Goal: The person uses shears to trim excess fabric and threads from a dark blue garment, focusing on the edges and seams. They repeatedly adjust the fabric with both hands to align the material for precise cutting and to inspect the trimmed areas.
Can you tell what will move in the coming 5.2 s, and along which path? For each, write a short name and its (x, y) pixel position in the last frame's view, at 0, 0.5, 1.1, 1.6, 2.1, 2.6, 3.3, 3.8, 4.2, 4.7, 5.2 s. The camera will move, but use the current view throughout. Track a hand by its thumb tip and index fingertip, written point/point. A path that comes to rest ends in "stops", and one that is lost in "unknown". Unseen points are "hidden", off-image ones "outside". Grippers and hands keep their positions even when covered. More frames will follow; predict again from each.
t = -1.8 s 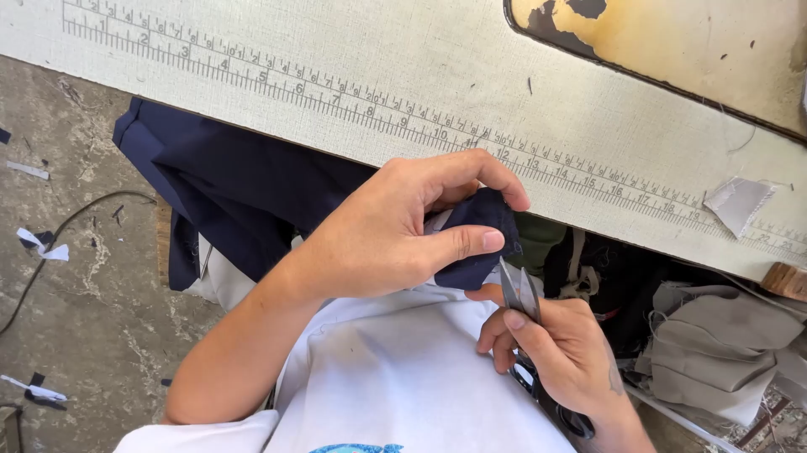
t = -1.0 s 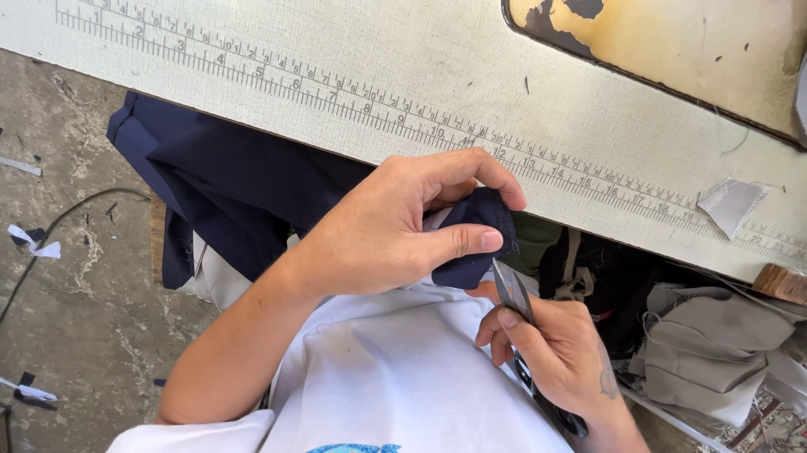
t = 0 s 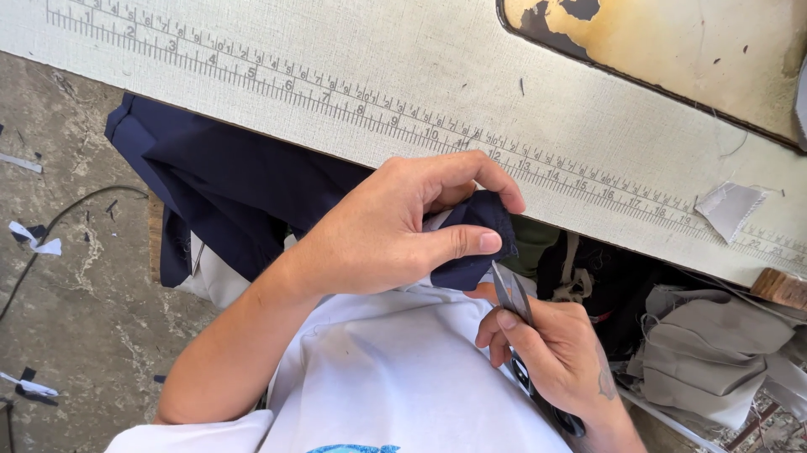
dark blue garment: (265, 189) (266, 186) (277, 188) (262, 192) (289, 198) (294, 200) (246, 191) (288, 194) stops
black-handled tailor's shears: (522, 320) (521, 321) (589, 299) (528, 271) (538, 269) (548, 273) (533, 277) (550, 283) (549, 276) (546, 285) (535, 274)
left hand: (496, 239)/(515, 218) (494, 243)/(515, 224) (496, 257)/(492, 228) (476, 238)/(482, 242) (472, 279)/(463, 291) (457, 291)/(465, 312) (457, 244)/(445, 221) (466, 279)/(450, 293) (448, 271)/(450, 271) (438, 242)/(448, 282) (452, 265)/(458, 311)
right hand: (509, 316)/(475, 317) (506, 314)/(483, 339) (593, 274)/(555, 272) (496, 265)/(489, 270) (501, 247)/(530, 295) (518, 247)/(517, 275) (500, 265)/(484, 265) (508, 243)/(529, 307) (506, 235)/(516, 297) (504, 246)/(511, 300) (490, 243)/(495, 280)

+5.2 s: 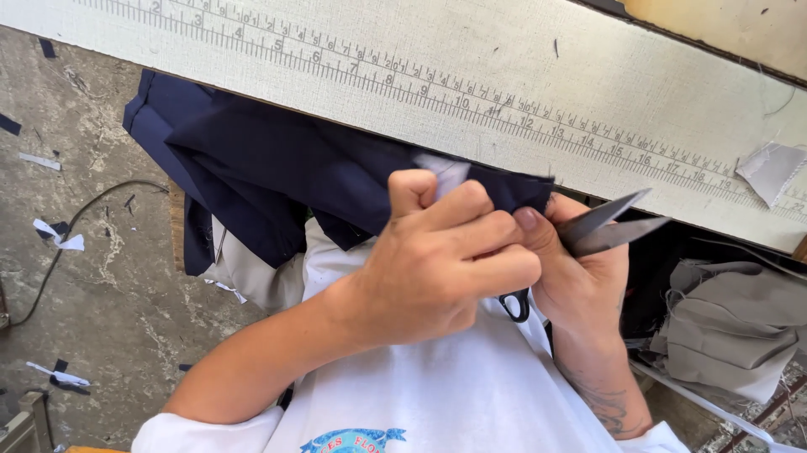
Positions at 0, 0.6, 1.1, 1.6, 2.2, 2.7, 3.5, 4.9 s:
dark blue garment: (318, 166) (311, 159) (262, 156) (329, 176) (326, 174) (389, 183) (317, 162) (320, 171)
black-handled tailor's shears: (570, 239) (571, 244) (573, 279) (563, 318) (559, 309) (619, 321) (572, 249) (546, 216)
left hand: (491, 227)/(497, 275) (435, 230)/(442, 260) (447, 322)/(439, 190) (453, 291)/(424, 313) (480, 253)/(475, 262) (348, 181)/(354, 204) (439, 217)/(435, 242) (428, 259)/(445, 266)
right hand: (521, 210)/(527, 247) (517, 243)/(541, 252) (491, 264)/(491, 255) (515, 259)/(541, 293) (523, 262)/(520, 274) (561, 282)/(579, 297) (523, 238)/(507, 216) (506, 199)/(497, 201)

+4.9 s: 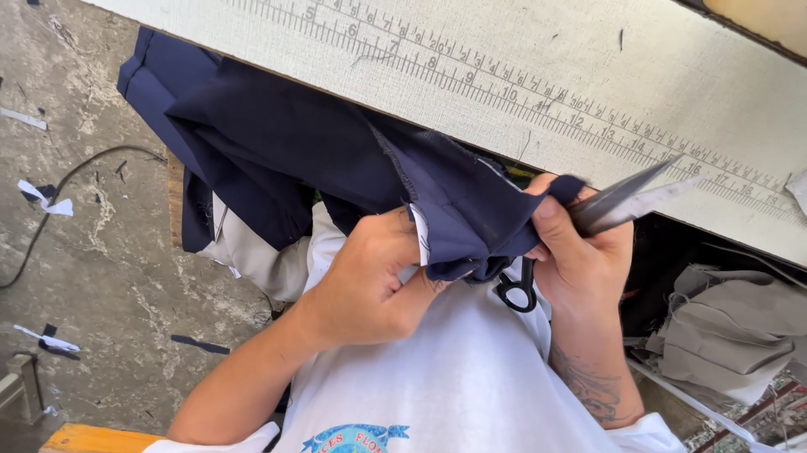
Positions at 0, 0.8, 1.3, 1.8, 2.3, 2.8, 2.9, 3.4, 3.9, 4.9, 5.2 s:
dark blue garment: (340, 157) (330, 148) (319, 146) (315, 149) (305, 150) (308, 148) (303, 144) (309, 145) (313, 132) (281, 136) (321, 159)
black-handled tailor's shears: (580, 220) (531, 301) (526, 295) (504, 287) (560, 270) (549, 239) (543, 250) (546, 245) (605, 232) (578, 234) (792, 243)
left hand: (456, 261)/(471, 269) (448, 262)/(464, 289) (458, 265)/(460, 275) (459, 265)/(462, 277) (444, 267)/(441, 278) (437, 248)/(410, 274) (449, 254)/(430, 276) (406, 207)/(388, 239) (378, 188)/(370, 218) (405, 177)/(426, 150) (528, 264)/(523, 255)
right hand: (539, 199)/(527, 201) (506, 301)/(476, 309) (501, 295)/(498, 317) (519, 298)/(516, 319) (560, 272)/(541, 260) (520, 208)/(517, 171) (513, 226)/(514, 213) (512, 204)/(515, 220) (591, 183)/(584, 207) (539, 202)/(529, 167) (610, 235)/(651, 276)

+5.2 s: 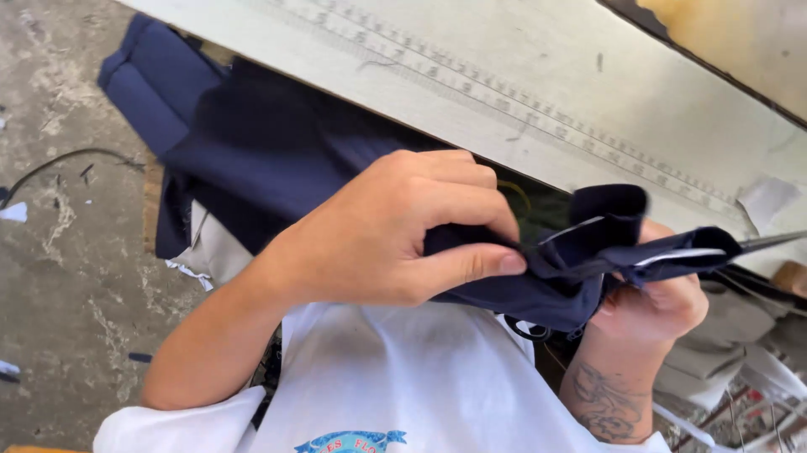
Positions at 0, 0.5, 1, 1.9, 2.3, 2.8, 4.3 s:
dark blue garment: (322, 164) (354, 148) (375, 167) (382, 166) (385, 202) (363, 191) (387, 172)
black-handled tailor's shears: (744, 247) (630, 253) (646, 279) (735, 385) (698, 184) (720, 114) (720, 114)
left hand: (523, 261)/(517, 254) (465, 199)/(458, 215) (586, 229)/(563, 248) (555, 285)/(522, 279) (493, 293)/(485, 302) (469, 301)/(467, 316) (457, 231)/(459, 256)
right hand: (587, 245)/(624, 283) (588, 242)/(603, 252) (593, 238)/(600, 293) (631, 338)/(601, 334) (658, 127)/(705, 129) (479, 354)/(502, 295) (535, 320)/(524, 316)

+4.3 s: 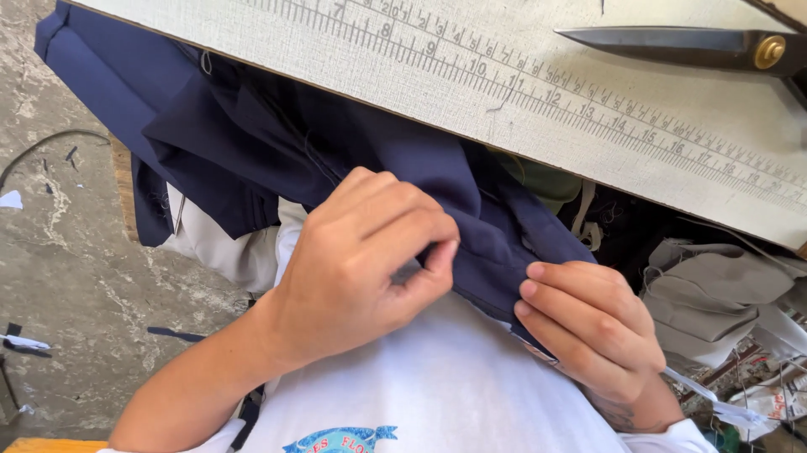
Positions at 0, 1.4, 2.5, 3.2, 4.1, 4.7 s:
dark blue garment: (353, 151) (453, 211) (358, 157) (365, 155) (369, 163) (322, 149)
left hand: (437, 220)/(439, 250) (431, 185)/(414, 204) (543, 279)/(543, 253) (509, 212)/(511, 265) (532, 276)/(505, 294) (479, 255)/(470, 182)
right hand: (532, 313)/(520, 307) (624, 419)/(589, 346) (547, 324)/(540, 324) (545, 321)/(554, 312) (543, 299)/(549, 264) (569, 274)/(568, 270)

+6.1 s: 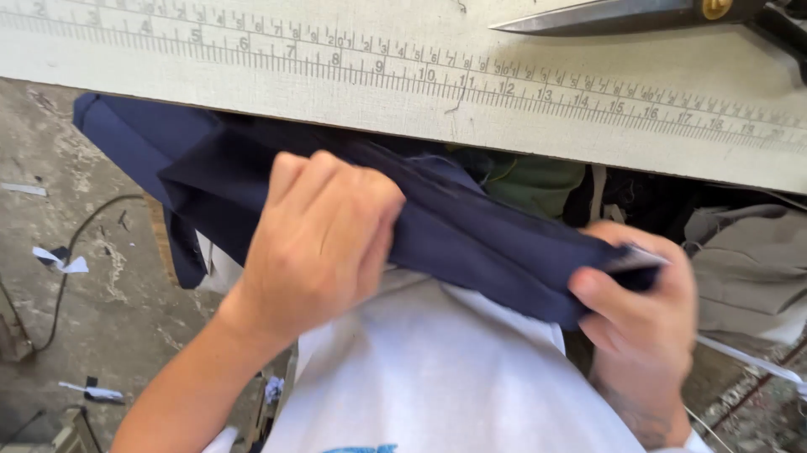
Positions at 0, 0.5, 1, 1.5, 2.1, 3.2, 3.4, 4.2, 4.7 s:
dark blue garment: (410, 208) (348, 177) (313, 170) (295, 161) (291, 149) (454, 233) (412, 173) (317, 171) (386, 210)
left hand: (388, 196)/(384, 217) (403, 266)/(420, 270) (503, 225)/(528, 148) (470, 185)/(477, 177) (485, 191)/(492, 196) (424, 156)/(408, 170) (510, 279)/(499, 226) (508, 284)/(504, 184) (235, 242)/(277, 208)
right hand: (577, 272)/(578, 261) (592, 207)/(558, 239) (561, 258)/(560, 254) (551, 253)/(536, 239) (559, 223)/(549, 213) (670, 308)/(650, 318) (576, 296)/(604, 256) (540, 278)/(539, 260) (552, 266)/(546, 271)

